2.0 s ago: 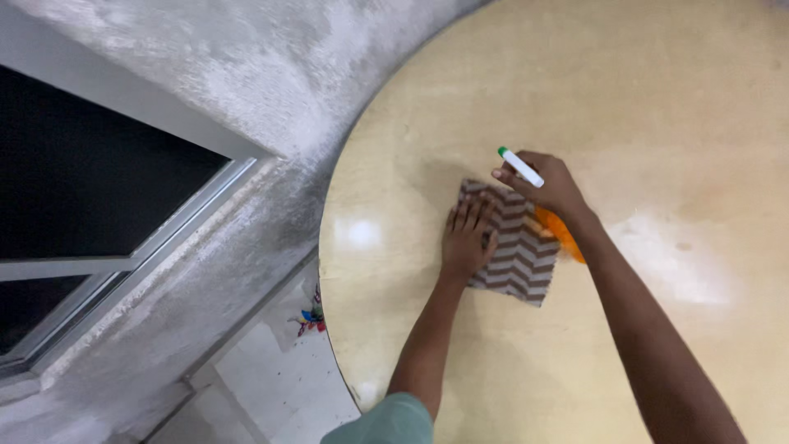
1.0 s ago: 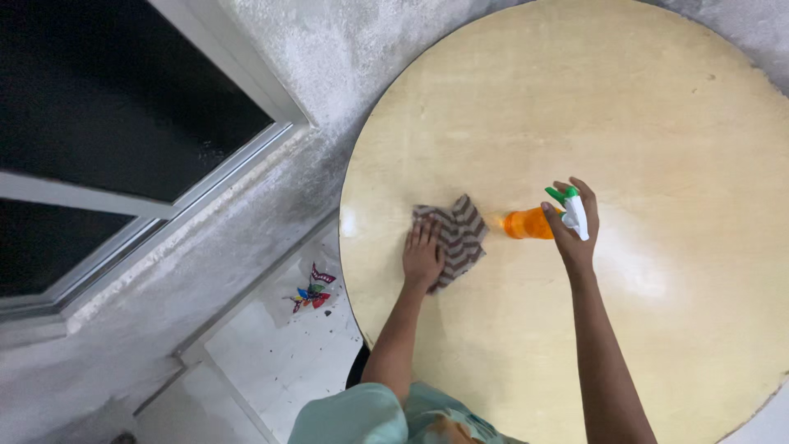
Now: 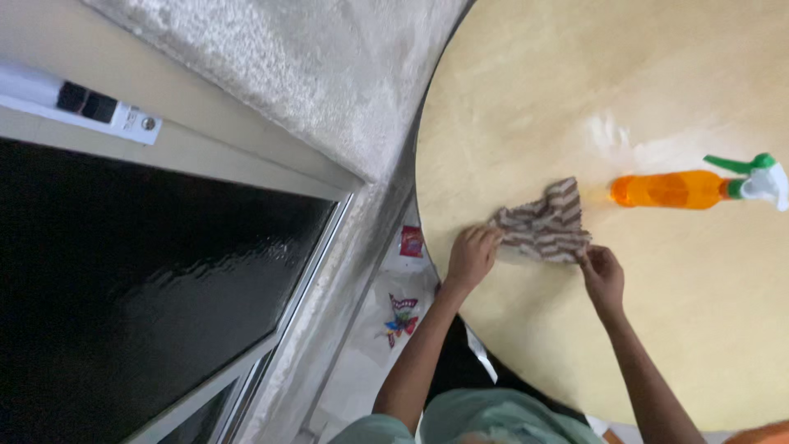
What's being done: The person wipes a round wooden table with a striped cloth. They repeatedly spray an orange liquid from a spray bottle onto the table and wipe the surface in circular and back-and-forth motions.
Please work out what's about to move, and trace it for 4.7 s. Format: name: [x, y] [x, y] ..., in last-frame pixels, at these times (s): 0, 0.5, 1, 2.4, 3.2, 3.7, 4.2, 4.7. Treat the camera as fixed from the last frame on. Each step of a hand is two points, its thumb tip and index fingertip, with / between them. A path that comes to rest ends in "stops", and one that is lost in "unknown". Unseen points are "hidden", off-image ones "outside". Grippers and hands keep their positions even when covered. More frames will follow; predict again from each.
brown and white zigzag-striped cloth: [544, 227] [489, 205] [548, 165] [572, 65] [512, 195] [512, 55] [506, 204] [563, 89]
left hand: [499, 243]/[499, 235] [450, 217]/[449, 208] [556, 166]/[560, 140] [578, 69]/[585, 40] [518, 197]/[520, 171] [512, 52]/[510, 28] [509, 211]/[503, 185] [572, 92]/[575, 65]
right hand: [580, 254]/[584, 253] [534, 234]/[537, 229] [560, 176]/[571, 156] [577, 72]/[597, 56] [516, 203]/[529, 183] [515, 55]/[530, 37] [516, 216]/[524, 194] [571, 96]/[588, 80]

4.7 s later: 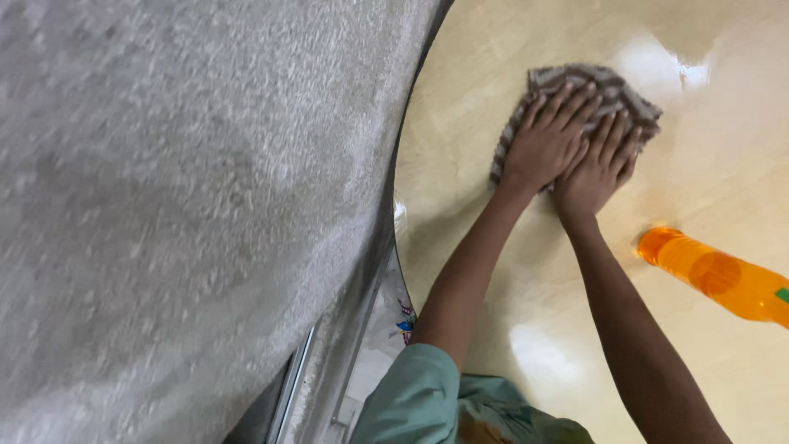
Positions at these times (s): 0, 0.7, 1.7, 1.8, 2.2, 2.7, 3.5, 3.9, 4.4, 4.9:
brown and white zigzag-striped cloth: [573, 127] [474, 362] [431, 331] [452, 348] [538, 287] [436, 273] [475, 282] [457, 252] [500, 379] [492, 265]
left hand: [584, 136]/[596, 96] [477, 373]/[478, 343] [431, 345]/[426, 317] [454, 371]/[449, 341] [542, 299]/[557, 273] [434, 281]/[427, 252] [467, 281]/[470, 254] [445, 251]/[433, 221] [495, 378]/[497, 349] [475, 266]/[473, 235]
right hand: [582, 139]/[612, 115] [481, 376]/[493, 354] [439, 347]/[446, 322] [460, 371]/[469, 348] [541, 298]/[565, 277] [447, 288]/[453, 259] [472, 282]/[486, 256] [450, 256]/[461, 227] [496, 382]/[508, 360] [476, 273]/[494, 250]

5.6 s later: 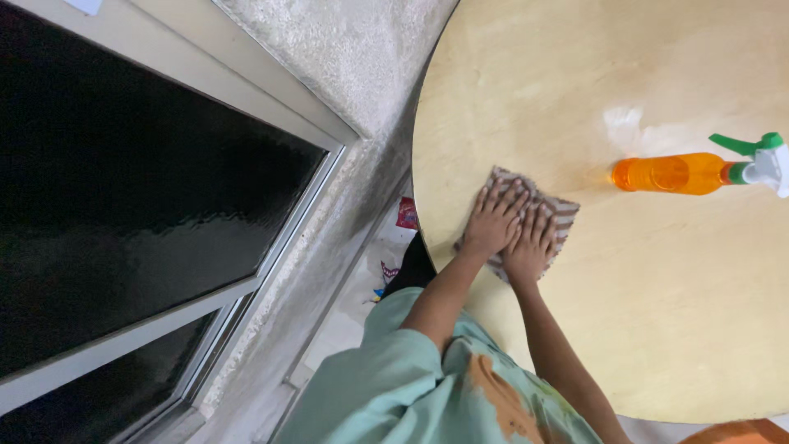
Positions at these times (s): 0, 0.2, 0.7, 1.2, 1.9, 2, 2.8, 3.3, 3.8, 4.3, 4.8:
brown and white zigzag-striped cloth: [519, 222] [557, 157] [489, 130] [499, 229] [583, 46] [564, 46] [504, 264] [510, 294] [524, 325] [527, 359] [537, 281]
left hand: [519, 220]/[525, 192] [548, 158]/[557, 129] [475, 124]/[473, 97] [495, 228]/[498, 200] [572, 37]/[570, 9] [553, 42]/[549, 14] [494, 265]/[494, 236] [467, 342]/[470, 319] [478, 347]/[480, 341] [493, 336]/[492, 328] [502, 296]/[496, 292]
right hand: [517, 231]/[531, 210] [546, 163]/[564, 146] [480, 130]/[492, 108] [500, 236]/[508, 214] [578, 37]/[592, 18] [561, 42]/[573, 20] [502, 273]/[511, 247] [524, 353]/[532, 339] [560, 379]/[561, 373] [597, 354]/[590, 349] [609, 286]/[606, 279]

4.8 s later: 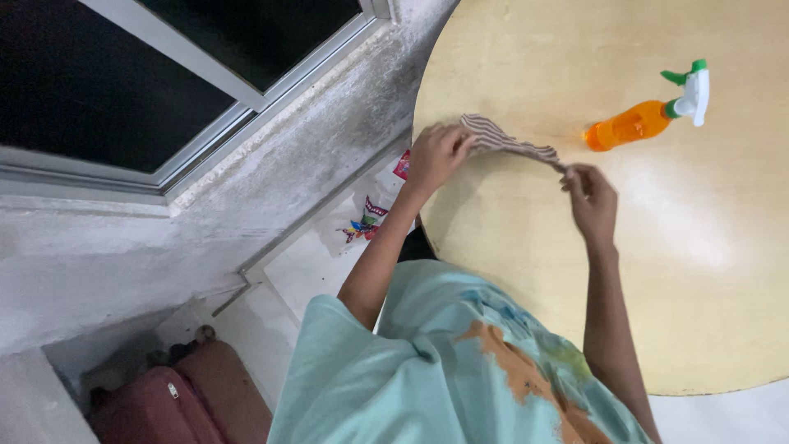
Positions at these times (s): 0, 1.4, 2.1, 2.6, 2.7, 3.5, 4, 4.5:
brown and white zigzag-striped cloth: [509, 144] [554, 184] [534, 72] [525, 238] [558, 225] [488, 202] [520, 227] [570, 135]
orange spray bottle with white and green trigger: [646, 120] [646, 120] [646, 120] [646, 120] [646, 120] [646, 120] [646, 120] [773, 88]
left hand: [473, 139]/[468, 134] [543, 194]/[549, 168] [516, 76]/[517, 48] [520, 243]/[523, 213] [549, 237]/[559, 206] [485, 215]/[480, 186] [518, 235]/[519, 203] [579, 143]/[592, 107]
right hand: [572, 174]/[570, 172] [554, 195]/[566, 175] [523, 74]/[536, 49] [522, 246]/[531, 225] [547, 239]/[563, 218] [490, 219]/[490, 195] [523, 237]/[535, 218] [705, 129]/[783, 89]

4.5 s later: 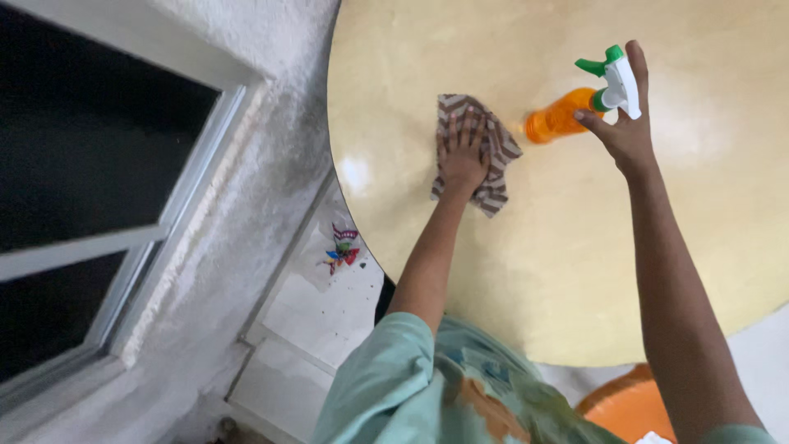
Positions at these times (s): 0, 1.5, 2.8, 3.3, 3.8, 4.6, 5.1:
brown and white zigzag-striped cloth: [473, 150] outside outside outside outside [435, 14] [437, 10]
orange spray bottle with white and green trigger: [582, 109] outside outside outside stops
left hand: [485, 154]/[480, 116] outside outside outside outside [432, 22]/outside [431, 9]/outside
right hand: [577, 118]/[629, 54] outside outside [564, 6]/outside [543, 12]/[545, 4] [458, 41]/[463, 16] [442, 1]/outside

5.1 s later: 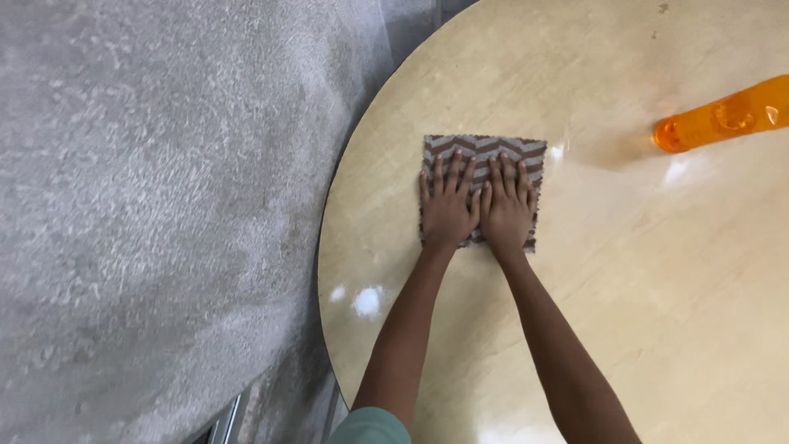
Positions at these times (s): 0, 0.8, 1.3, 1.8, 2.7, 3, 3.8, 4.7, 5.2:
brown and white zigzag-striped cloth: [483, 191] [485, 101] [490, 226] [432, 194] [516, 327] [433, 378] [586, 399] outside outside
left hand: [476, 191]/[470, 156] [476, 99]/[469, 71] [489, 223]/[480, 191] [421, 198]/[412, 171] [502, 333]/[505, 306] [425, 385]/[417, 355] [564, 393]/[572, 363] outside outside
right hand: [487, 183]/[494, 156] [485, 94]/[487, 71] [491, 222]/[500, 195] [431, 190]/[436, 162] [509, 328]/[522, 305] [431, 384]/[438, 355] [572, 391]/[594, 372] outside outside

